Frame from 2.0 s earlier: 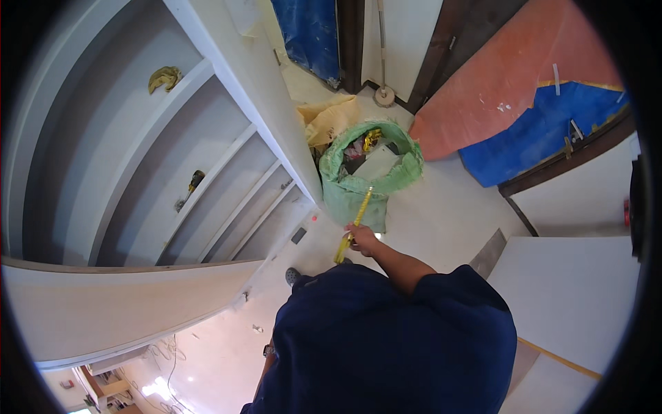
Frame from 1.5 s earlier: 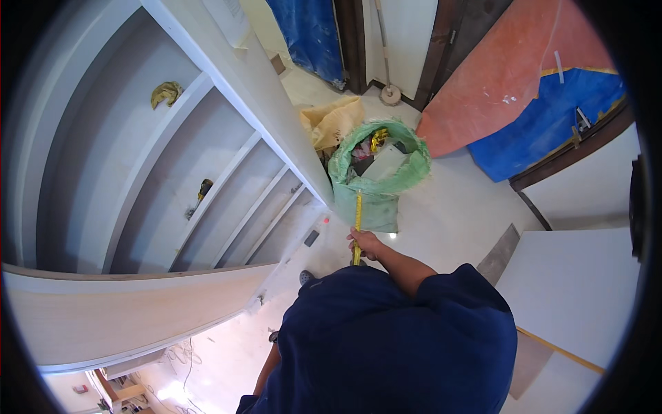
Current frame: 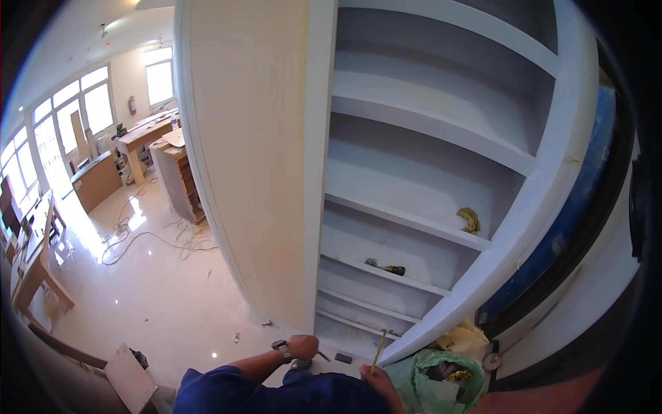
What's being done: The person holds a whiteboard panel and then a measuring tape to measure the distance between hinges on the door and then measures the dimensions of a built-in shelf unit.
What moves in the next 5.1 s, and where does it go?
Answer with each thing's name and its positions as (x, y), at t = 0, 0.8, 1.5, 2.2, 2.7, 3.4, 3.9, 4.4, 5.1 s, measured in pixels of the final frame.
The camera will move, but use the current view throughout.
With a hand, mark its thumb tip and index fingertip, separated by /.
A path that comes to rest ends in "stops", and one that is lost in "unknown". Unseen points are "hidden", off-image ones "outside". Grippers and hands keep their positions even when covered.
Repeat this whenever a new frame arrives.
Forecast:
yellow measuring tape: (372, 369) (389, 390) (401, 410) (393, 395) (389, 396) (372, 400) (244, 351) (239, 344) (195, 363)
white-framed wooden cabinet door: (259, 176) (259, 176) (254, 187) (200, 210) (230, 211) (304, 194) stops
left hand: (317, 350)/(310, 348) (344, 298)/(342, 296) (309, 289)/(306, 289) (263, 327)/(257, 326) (275, 321)/(269, 319) (301, 339)/(299, 334) (238, 339)/(248, 344) (232, 349)/(238, 340) (199, 363)/(197, 367)
right hand: (363, 367)/(360, 370) (378, 385)/(376, 388) (389, 405)/(391, 410) (381, 395)/(385, 399) (377, 401)/(380, 405) (358, 408)/(361, 413) (232, 352)/(238, 357) (251, 322)/(244, 331) (340, 266)/(340, 269)

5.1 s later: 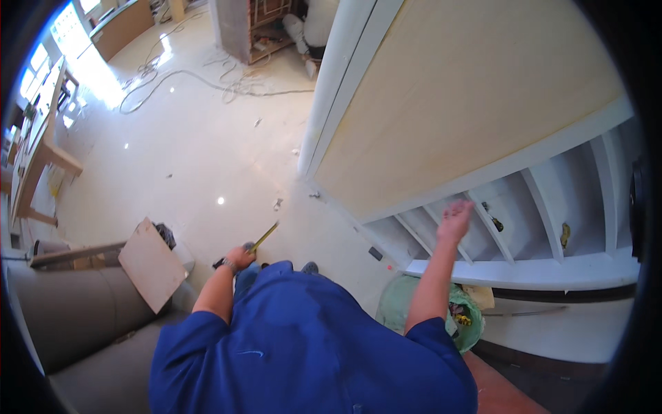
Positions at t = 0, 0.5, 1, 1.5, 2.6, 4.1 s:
yellow measuring tape: (249, 250) (203, 256) (201, 236) (211, 232) (198, 242) (199, 240)
white-framed wooden cabinet door: (465, 109) (490, 96) (504, 84) (497, 96) (451, 139) (430, 158)
left hand: (257, 253)/(250, 255) (210, 256)/(205, 262) (210, 237)/(203, 240) (217, 232)/(209, 234) (202, 243)/(195, 244) (203, 241)/(196, 242)
right hand: (472, 205)/(462, 201) (507, 166)/(506, 172) (491, 189)/(493, 198) (483, 195)/(486, 201) (487, 196)/(485, 206) (450, 220)/(452, 225)

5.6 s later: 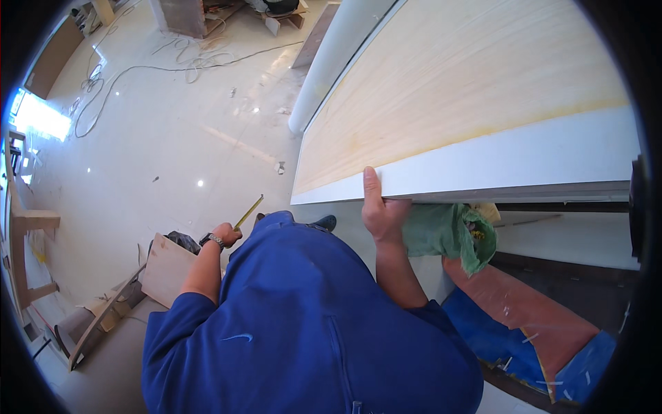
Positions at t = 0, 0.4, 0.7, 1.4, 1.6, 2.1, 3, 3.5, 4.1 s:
yellow measuring tape: (235, 230) (231, 233) (227, 233) (218, 239) (220, 236) (220, 224) (257, 218) (299, 206) (282, 200)
white-framed wooden cabinet door: (445, 109) (423, 82) (376, 70) (248, 13) stops
left hand: (240, 230)/(230, 235) (234, 238)/(225, 238) (234, 232)/(224, 235) (226, 232)/(218, 234) (228, 233)/(219, 234) (233, 221)/(221, 223) (270, 218)/(257, 219) (309, 208)/(294, 212) (288, 200)/(277, 202)
right hand: (369, 169)/(377, 156) (324, 153)/(330, 140) (307, 149)/(356, 118) (297, 203)/(303, 185) (330, 245)/(335, 243) (325, 241)/(329, 246) (359, 241)/(361, 242) (375, 234)/(374, 235) (370, 230)/(370, 233)

